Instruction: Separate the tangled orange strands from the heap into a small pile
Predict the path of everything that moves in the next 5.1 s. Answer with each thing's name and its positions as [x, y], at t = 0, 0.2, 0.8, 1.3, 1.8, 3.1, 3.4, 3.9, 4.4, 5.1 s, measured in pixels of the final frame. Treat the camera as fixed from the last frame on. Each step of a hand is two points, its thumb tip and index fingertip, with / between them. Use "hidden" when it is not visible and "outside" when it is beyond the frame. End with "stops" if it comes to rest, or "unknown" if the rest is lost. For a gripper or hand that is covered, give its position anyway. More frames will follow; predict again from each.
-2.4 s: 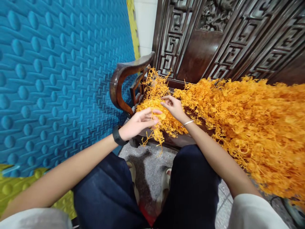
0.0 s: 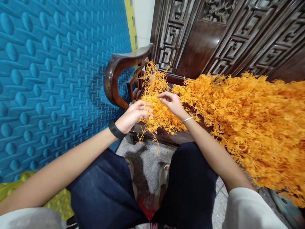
orange plastic branched sprig: [149, 126] [148, 124] [150, 130] [138, 128] [141, 128] [149, 145] [147, 144] [137, 144] [126, 135] [133, 131]
left hand: [149, 115]/[151, 106] [150, 116]/[148, 105] [157, 119]/[153, 121] [150, 110]/[149, 118] [151, 105]/[148, 114] [161, 135]/[152, 142] [158, 131]/[153, 139] [151, 123]/[145, 132] [144, 116]/[141, 118] [145, 120]/[144, 113]
right hand: [159, 99]/[157, 100] [151, 108]/[153, 113] [152, 104]/[153, 106] [151, 105]/[155, 102] [154, 98]/[165, 97] [163, 98]/[168, 93] [160, 99]/[162, 97] [159, 94]/[158, 98] [141, 112]/[144, 110] [144, 111]/[144, 106]

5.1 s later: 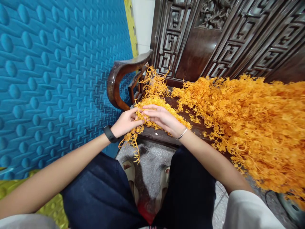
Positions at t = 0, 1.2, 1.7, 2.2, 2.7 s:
orange plastic branched sprig: [134, 132] [131, 149] [136, 146] [140, 126] [140, 128]
left hand: [145, 122]/[144, 115] [147, 125]/[141, 138] [151, 122]/[146, 133] [139, 103]/[141, 111] [143, 116]/[140, 113]
right hand: [144, 113]/[144, 108] [170, 98]/[173, 95] [166, 101]/[166, 99] [146, 127]/[142, 120] [144, 122]/[140, 119]

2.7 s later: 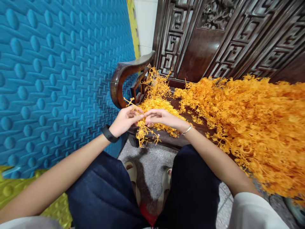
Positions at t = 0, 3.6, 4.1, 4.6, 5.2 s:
left hand: [146, 116]/[143, 114] [147, 123]/[147, 117] [148, 123]/[149, 118] [148, 122]/[148, 118] [143, 116]/[145, 116]

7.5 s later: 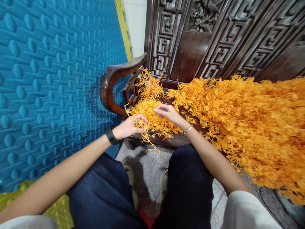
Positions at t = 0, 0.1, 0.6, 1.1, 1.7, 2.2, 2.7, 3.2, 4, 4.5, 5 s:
orange plastic branched sprig: [144, 129] [143, 129] [142, 128] [141, 129] [128, 134] [139, 129] [142, 128] [143, 127] [138, 131] [136, 134] [139, 140]
left hand: [148, 132]/[147, 124] [148, 130]/[146, 123] [147, 126]/[144, 121] [148, 119]/[144, 122] [141, 117]/[139, 121] [144, 122]/[144, 121] [147, 122]/[148, 120] [149, 126]/[151, 121] [148, 120]/[146, 127] [149, 119]/[146, 125] [147, 128]/[146, 134]
right hand: [155, 112]/[155, 112] [149, 122]/[149, 120] [148, 120]/[149, 118] [147, 118]/[152, 116] [175, 97]/[177, 97] [168, 109]/[170, 107] [169, 108]/[169, 109] [147, 120]/[144, 113] [152, 113]/[153, 113] [155, 107]/[156, 100] [171, 109]/[173, 108]

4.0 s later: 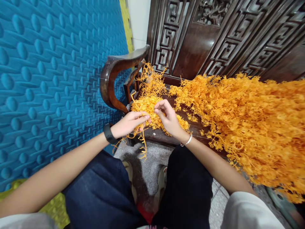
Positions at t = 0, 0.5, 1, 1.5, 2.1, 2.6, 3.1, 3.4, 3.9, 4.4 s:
orange plastic branched sprig: [141, 128] [138, 132] [141, 138] [142, 133] [139, 130] [138, 129] [137, 132] [133, 133] [129, 138] [135, 138]
left hand: [151, 118]/[149, 125] [152, 116]/[148, 122] [150, 126]/[149, 132] [150, 122]/[149, 126] [146, 114]/[147, 121] [149, 112]/[146, 118] [152, 121]/[148, 122] [149, 120]/[144, 122] [150, 122]/[147, 124] [152, 116]/[150, 121]
right hand: [155, 110]/[156, 110] [159, 104]/[159, 96] [173, 106]/[176, 105] [173, 106]/[172, 106] [141, 127]/[141, 121] [143, 123]/[148, 120] [148, 118]/[152, 117] [156, 110]/[160, 107] [151, 117]/[156, 111] [155, 104]/[164, 103]

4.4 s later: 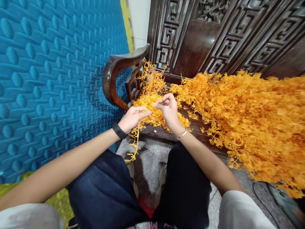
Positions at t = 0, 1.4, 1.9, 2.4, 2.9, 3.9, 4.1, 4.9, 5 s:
orange plastic branched sprig: [136, 134] [150, 131] [144, 133] [144, 134] [143, 134] [146, 134] [146, 133] [139, 124] [138, 124]
left hand: [153, 113]/[151, 118] [150, 113]/[154, 124] [148, 111]/[150, 125] [148, 113]/[151, 124] [149, 114]/[150, 121] [146, 114]/[148, 120] [146, 113]/[149, 119] [127, 97]/[138, 115] [126, 97]/[135, 117]
right hand: [155, 101]/[164, 100] [163, 107]/[163, 110] [147, 123]/[149, 120] [145, 127]/[145, 124] [150, 115]/[155, 114] [173, 105]/[174, 105] [171, 105]/[172, 105] [150, 121]/[149, 122] [146, 128]/[144, 129]

